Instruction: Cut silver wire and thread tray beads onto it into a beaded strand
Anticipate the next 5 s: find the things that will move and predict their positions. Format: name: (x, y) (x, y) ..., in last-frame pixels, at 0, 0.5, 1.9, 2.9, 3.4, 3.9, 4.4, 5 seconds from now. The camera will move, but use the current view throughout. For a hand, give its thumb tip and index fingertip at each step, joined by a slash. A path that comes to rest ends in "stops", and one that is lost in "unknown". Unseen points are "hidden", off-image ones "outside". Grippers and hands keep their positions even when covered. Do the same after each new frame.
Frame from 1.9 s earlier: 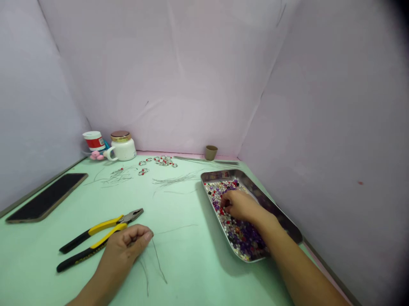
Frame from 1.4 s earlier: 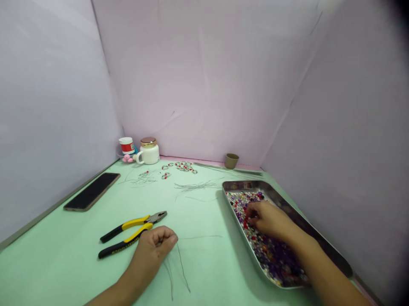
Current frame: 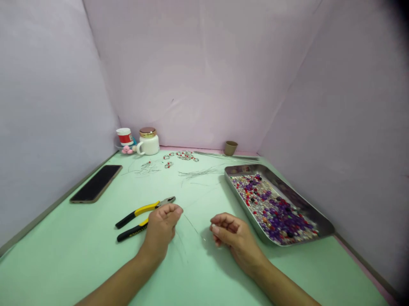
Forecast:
white pearl bead: hidden hidden hidden hidden hidden hidden (245, 206) (209, 240)
right hand: (213, 229)/(214, 224) (215, 228)/(211, 223) (266, 207)/(257, 206) (258, 204)/(249, 199) (254, 208)/(246, 202) (261, 202)/(253, 198) (247, 206)/(244, 204) (207, 243)/(204, 237)

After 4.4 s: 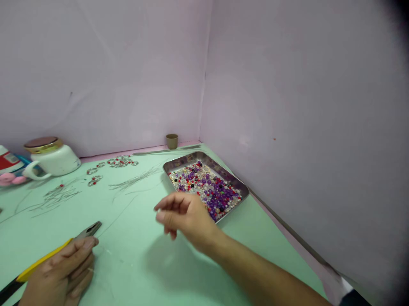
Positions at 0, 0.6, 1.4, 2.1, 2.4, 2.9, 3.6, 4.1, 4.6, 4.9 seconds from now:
silver wire piece: (100, 243) (85, 258) (100, 264) (133, 292) (133, 298) (136, 292) (136, 296) (135, 295) (136, 297) (134, 295)
white pearl bead: (157, 213) (132, 266) (124, 280) (127, 285) (129, 288) (134, 280) stops
left hand: (99, 235)/(100, 242) (73, 254)/(78, 263) (90, 257)/(86, 272) (121, 281)/(120, 291) (127, 280)/(119, 300) (132, 279)/(133, 290) (131, 289)/(138, 301) (128, 290)/(143, 293) (129, 297)/(145, 295) (130, 288)/(142, 291)
right hand: (157, 213)/(159, 209) (125, 275)/(129, 263) (121, 278)/(125, 280) (141, 276)/(128, 274) (140, 280)/(126, 286) (144, 279)/(137, 286) (144, 280)/(136, 295) (145, 283)/(135, 292) stops

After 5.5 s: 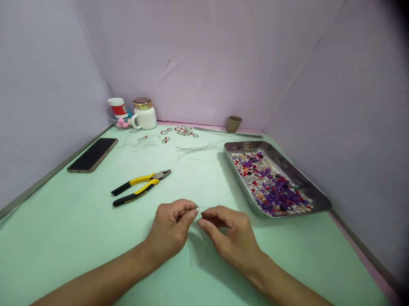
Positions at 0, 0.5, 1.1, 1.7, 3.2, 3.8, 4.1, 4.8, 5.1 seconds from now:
white pearl bead: (197, 209) (200, 216) (195, 209) (190, 203) (201, 209) (202, 212) (205, 210) stops
left hand: (195, 211)/(197, 218) (197, 218)/(200, 225) (201, 214)/(197, 219) (192, 205)/(186, 210) (204, 213)/(199, 217) (202, 214)/(199, 220) (207, 214)/(206, 220) (206, 212)/(206, 217) (203, 212)/(207, 223)
right hand: (204, 223)/(202, 221) (195, 229)/(202, 235) (193, 226)/(201, 234) (219, 214)/(212, 209) (206, 207)/(203, 207) (203, 220)/(202, 210) (197, 233)/(204, 213) (204, 224)/(204, 211) (204, 211)/(202, 216)

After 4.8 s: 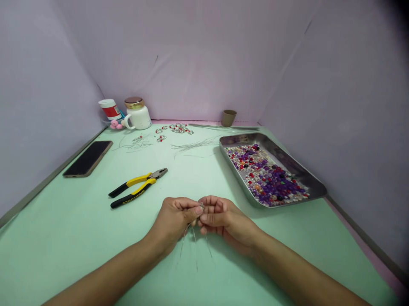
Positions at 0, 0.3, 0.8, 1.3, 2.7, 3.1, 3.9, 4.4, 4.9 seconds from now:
white pearl bead: (202, 205) (201, 204) hidden hidden (195, 210) (196, 208) (198, 209) (199, 208) (202, 210)
left hand: (203, 207)/(204, 212) (200, 208)/(204, 218) (197, 209)/(206, 218) (192, 222)/(199, 228) (197, 215)/(195, 217) (196, 211)/(195, 215) (198, 213)/(193, 213) (197, 211)/(194, 211) (201, 215)/(199, 217)
right hand: (200, 219)/(200, 206) (199, 206)/(198, 211) (200, 208)/(199, 211) (200, 206)/(201, 205) (194, 209)/(194, 207) (194, 214)/(192, 207) (199, 217)/(196, 207) (198, 213)/(199, 207) (204, 203)/(207, 213)

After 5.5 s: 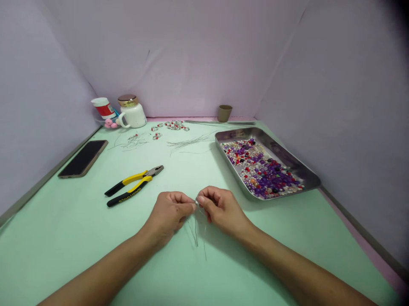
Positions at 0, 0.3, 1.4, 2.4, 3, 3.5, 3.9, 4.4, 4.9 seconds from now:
silver wire piece: (196, 212) (195, 211) (194, 204) (195, 204) (185, 214) (188, 221) (192, 213) (187, 207) (193, 218)
white pearl bead: (197, 202) (196, 201) (194, 195) (195, 196) (184, 206) (189, 214) (189, 207) (190, 198) (194, 209)
left hand: (196, 205)/(190, 208) (197, 204)/(191, 208) (194, 199)/(189, 202) (194, 201)/(188, 201) (183, 215)/(177, 209) (185, 220)/(185, 218) (184, 217)/(187, 225) (185, 205)/(184, 207) (191, 218)/(187, 215)
right hand: (198, 198)/(199, 205) (200, 200)/(199, 205) (192, 204)/(197, 201) (197, 200)/(198, 200) (198, 211)/(182, 209) (199, 214)/(189, 215) (196, 209)/(195, 216) (199, 195)/(197, 187) (202, 209)/(196, 213)

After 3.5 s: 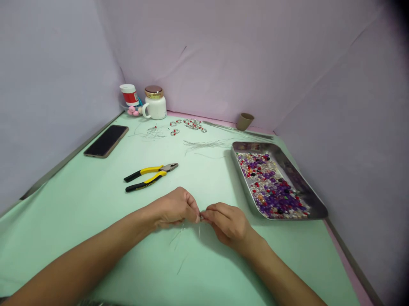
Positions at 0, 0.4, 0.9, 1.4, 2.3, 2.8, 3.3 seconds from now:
silver wire piece: (199, 223) (203, 216) (201, 210) (205, 222) (205, 211) (207, 212) (203, 210)
white pearl bead: (201, 216) (202, 210) (205, 203) (207, 214) (207, 204) stops
left hand: (196, 221)/(197, 220) (195, 218)/(197, 225) (199, 208)/(198, 210) (204, 221)/(201, 218) (208, 209)/(201, 207) (210, 209)/(202, 210) (206, 207)/(200, 208)
right hand: (210, 219)/(201, 217) (207, 213)/(205, 219) (215, 203)/(211, 194) (214, 215)/(207, 217) (205, 212)/(206, 217) (207, 214)/(210, 220) (211, 212)/(210, 208)

